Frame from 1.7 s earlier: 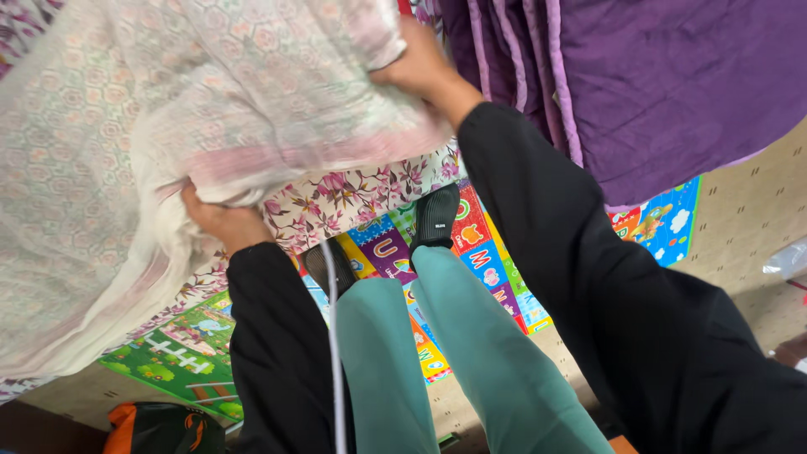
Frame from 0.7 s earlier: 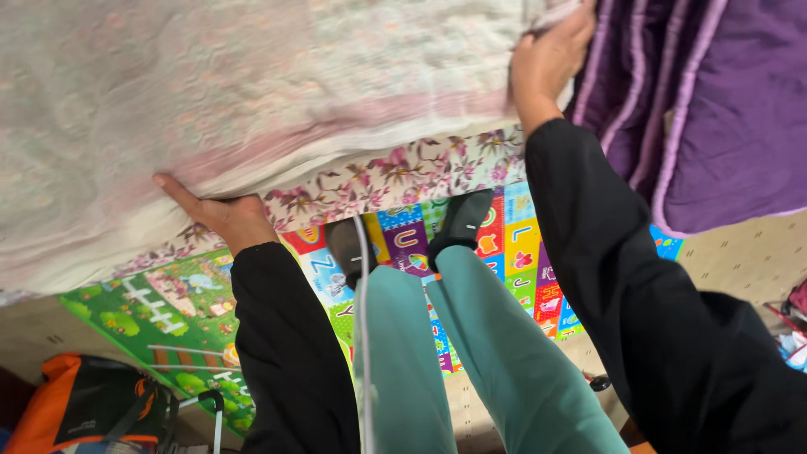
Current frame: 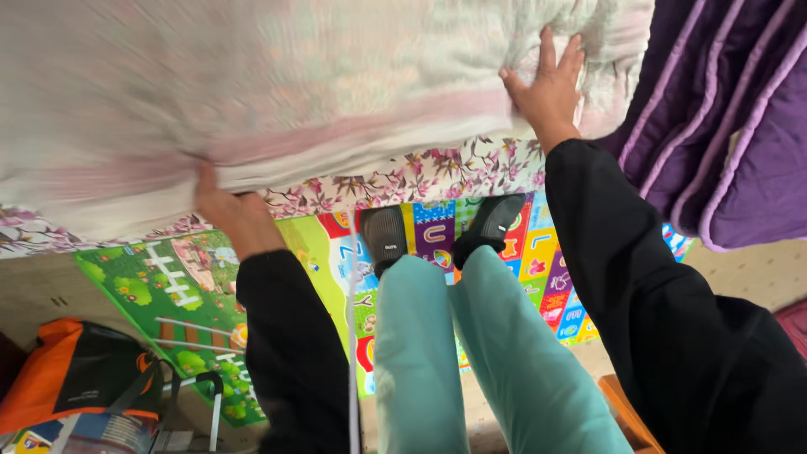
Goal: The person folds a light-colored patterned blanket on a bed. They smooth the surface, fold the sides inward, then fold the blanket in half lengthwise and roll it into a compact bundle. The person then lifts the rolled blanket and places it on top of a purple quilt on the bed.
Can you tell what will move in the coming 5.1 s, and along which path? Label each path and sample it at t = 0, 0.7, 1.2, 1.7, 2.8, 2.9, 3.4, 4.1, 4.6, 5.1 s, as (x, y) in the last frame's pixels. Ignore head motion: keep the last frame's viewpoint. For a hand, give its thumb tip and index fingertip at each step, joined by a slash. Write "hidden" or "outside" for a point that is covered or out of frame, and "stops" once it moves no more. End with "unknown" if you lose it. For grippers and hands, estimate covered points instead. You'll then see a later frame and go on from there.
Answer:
white patterned blanket with pink stripe: (303, 76) (289, 88) (297, 85) (329, 88) (397, 201) (417, 266) outside outside outside outside
left hand: (193, 164)/(188, 149) (58, 190)/(13, 209) (199, 163)/(204, 163) (222, 158)/(231, 168) (134, 416)/(152, 296) outside/(154, 368) unknown
right hand: (498, 77)/(543, 28) (502, 75)/(546, 25) (493, 84)/(531, 56) (494, 91)/(469, 90) (609, 269)/(577, 238) (637, 317)/(601, 283) outside (779, 202)/(745, 168) outside outside

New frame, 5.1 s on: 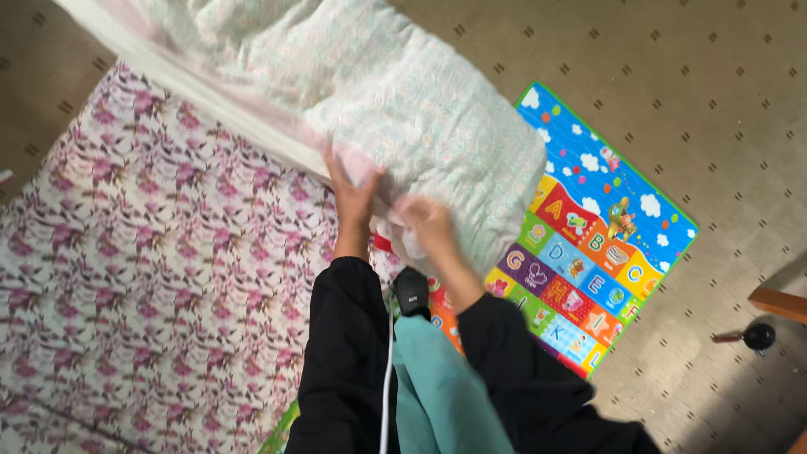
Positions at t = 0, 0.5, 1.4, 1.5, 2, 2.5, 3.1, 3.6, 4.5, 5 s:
white patterned blanket with pink stripe: (340, 76) (316, 87) (359, 91) (364, 92) (366, 89) (368, 75) (348, 85) (365, 109) (375, 105) (341, 84)
left hand: (379, 171)/(326, 148) (382, 219)/(378, 208) (420, 188)/(434, 192) (419, 187)/(446, 186) (407, 198)/(409, 194) (462, 191)/(454, 183) (432, 206)/(428, 197) (410, 228)/(402, 220) (385, 203)/(383, 200) (398, 172)/(380, 171)
right hand: (398, 202)/(397, 193) (401, 185)/(412, 148) (462, 213)/(466, 144) (462, 229)/(474, 149) (467, 173)/(474, 135) (485, 119)/(488, 77) (432, 151)/(437, 104) (429, 228)/(426, 192) (532, 149)/(539, 126) (466, 163)/(441, 109)

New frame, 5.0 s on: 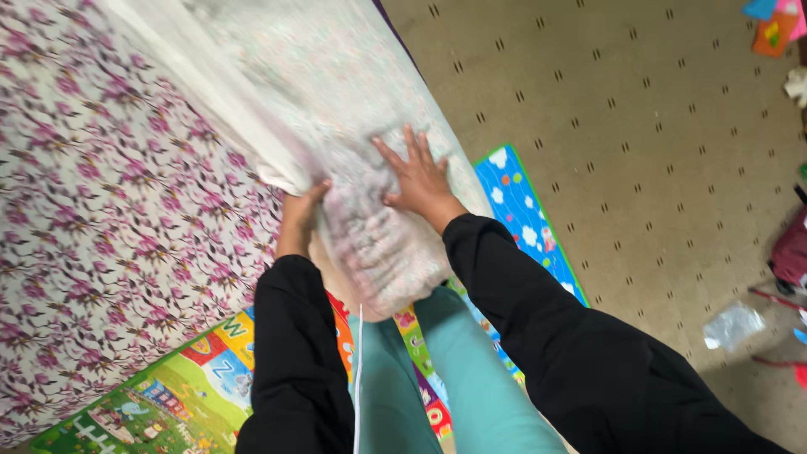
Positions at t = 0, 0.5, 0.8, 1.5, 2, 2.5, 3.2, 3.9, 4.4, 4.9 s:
white patterned blanket with pink stripe: (296, 76) (284, 36) (298, 61) (290, 36) (288, 30) (294, 61) (270, 5) (310, 59) outside outside
left hand: (328, 183)/(315, 173) (371, 110)/(313, 79) (409, 92)/(339, 56) (401, 106)/(362, 71) outside outside outside outside outside outside
right hand: (391, 204)/(383, 143) (394, 185)/(394, 136) (416, 179)/(399, 137) outside outside outside outside outside outside outside

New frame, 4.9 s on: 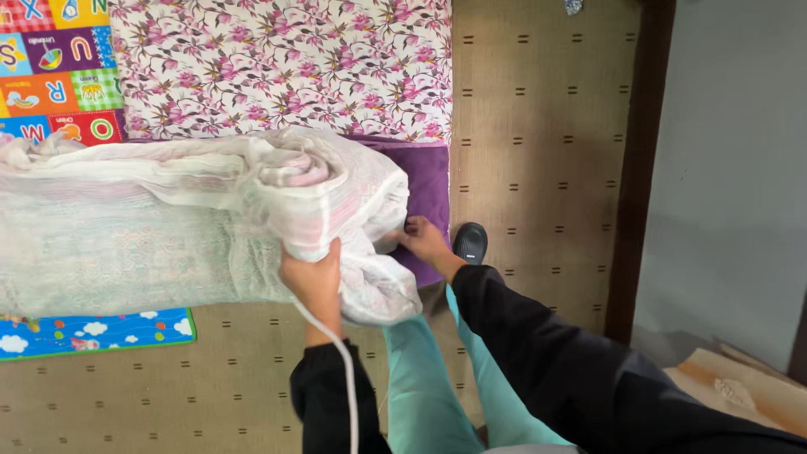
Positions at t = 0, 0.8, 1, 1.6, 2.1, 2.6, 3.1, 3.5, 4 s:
white patterned blanket with pink stripe: (164, 233) (170, 239) (195, 219) (215, 213) (214, 217) (221, 199) (226, 209) (227, 214) (200, 221)
left hand: (332, 234)/(297, 226) (407, 217)/(368, 201) (422, 210)/(389, 195) (397, 231)/(379, 216) (431, 231)/(394, 205) (418, 243)/(379, 197) (445, 219)/(389, 190) (362, 239)/(337, 231) (266, 262)/(256, 272)
right hand: (390, 229)/(402, 217) (430, 245)/(434, 234) (440, 240)/(447, 231) (445, 224)/(453, 216) (444, 230)/(444, 218) (455, 206)/(452, 194) (482, 204)/(487, 187) (410, 216)/(418, 178) (456, 196)/(480, 170)

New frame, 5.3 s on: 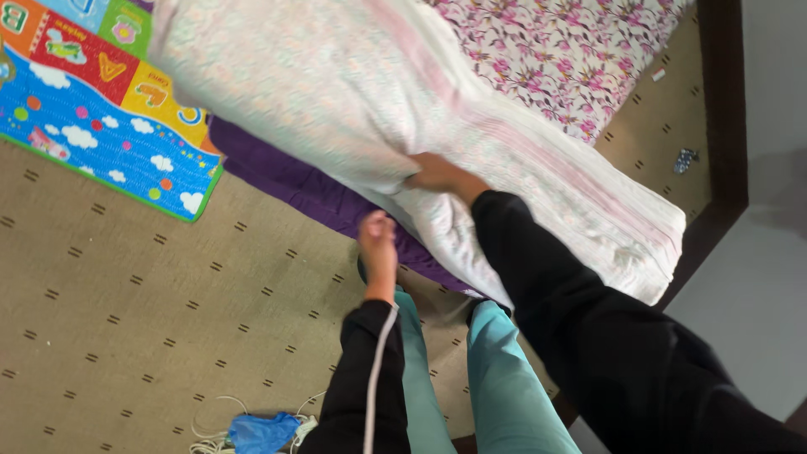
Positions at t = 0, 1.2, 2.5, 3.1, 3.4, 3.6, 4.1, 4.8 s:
white patterned blanket with pink stripe: (422, 139) (390, 162) (396, 157) (397, 151) (393, 164) (399, 159) (399, 166) (425, 173)
left hand: (391, 222)/(383, 214) (300, 197)/(304, 188) (226, 147)/(200, 145) (327, 153)/(298, 126) (366, 165)/(353, 127) (394, 157)/(386, 115) (457, 143)/(460, 97) (590, 306)/(587, 285)
right hand: (405, 187)/(394, 165) (389, 228)/(383, 204) (377, 234)/(376, 204) (373, 241)/(374, 203) (441, 217)/(470, 181) (457, 216)/(485, 184) (501, 227)/(531, 203) (645, 274)/(637, 277)

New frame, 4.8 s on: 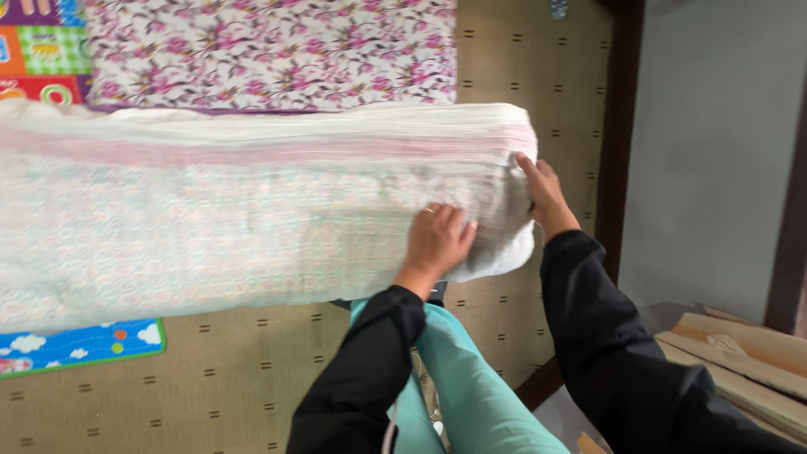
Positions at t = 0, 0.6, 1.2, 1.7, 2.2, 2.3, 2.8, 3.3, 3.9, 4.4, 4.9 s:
white patterned blanket with pink stripe: (240, 208) (286, 205) (293, 201) (301, 218) (304, 198) (305, 196) (261, 217) (266, 202) (203, 225) (97, 229) (128, 217)
left hand: (471, 224)/(459, 206) (508, 267)/(511, 208) (470, 247)/(453, 226) (550, 287)/(527, 228) (518, 197)/(500, 151) (503, 196)/(488, 156) (418, 236)/(396, 206) (228, 290)/(200, 268) (37, 320)/(51, 311) (25, 311)/(14, 275) (74, 285)/(47, 266)
right hand: (517, 155)/(525, 159) (519, 199)/(509, 200) (491, 207)/(491, 216) (502, 178)/(490, 177) (517, 161)/(500, 165) (545, 161)/(532, 161) (478, 216)/(484, 184) (289, 284)/(285, 240) (148, 308)/(110, 259) (3, 306)/(34, 248) outside/(26, 231)

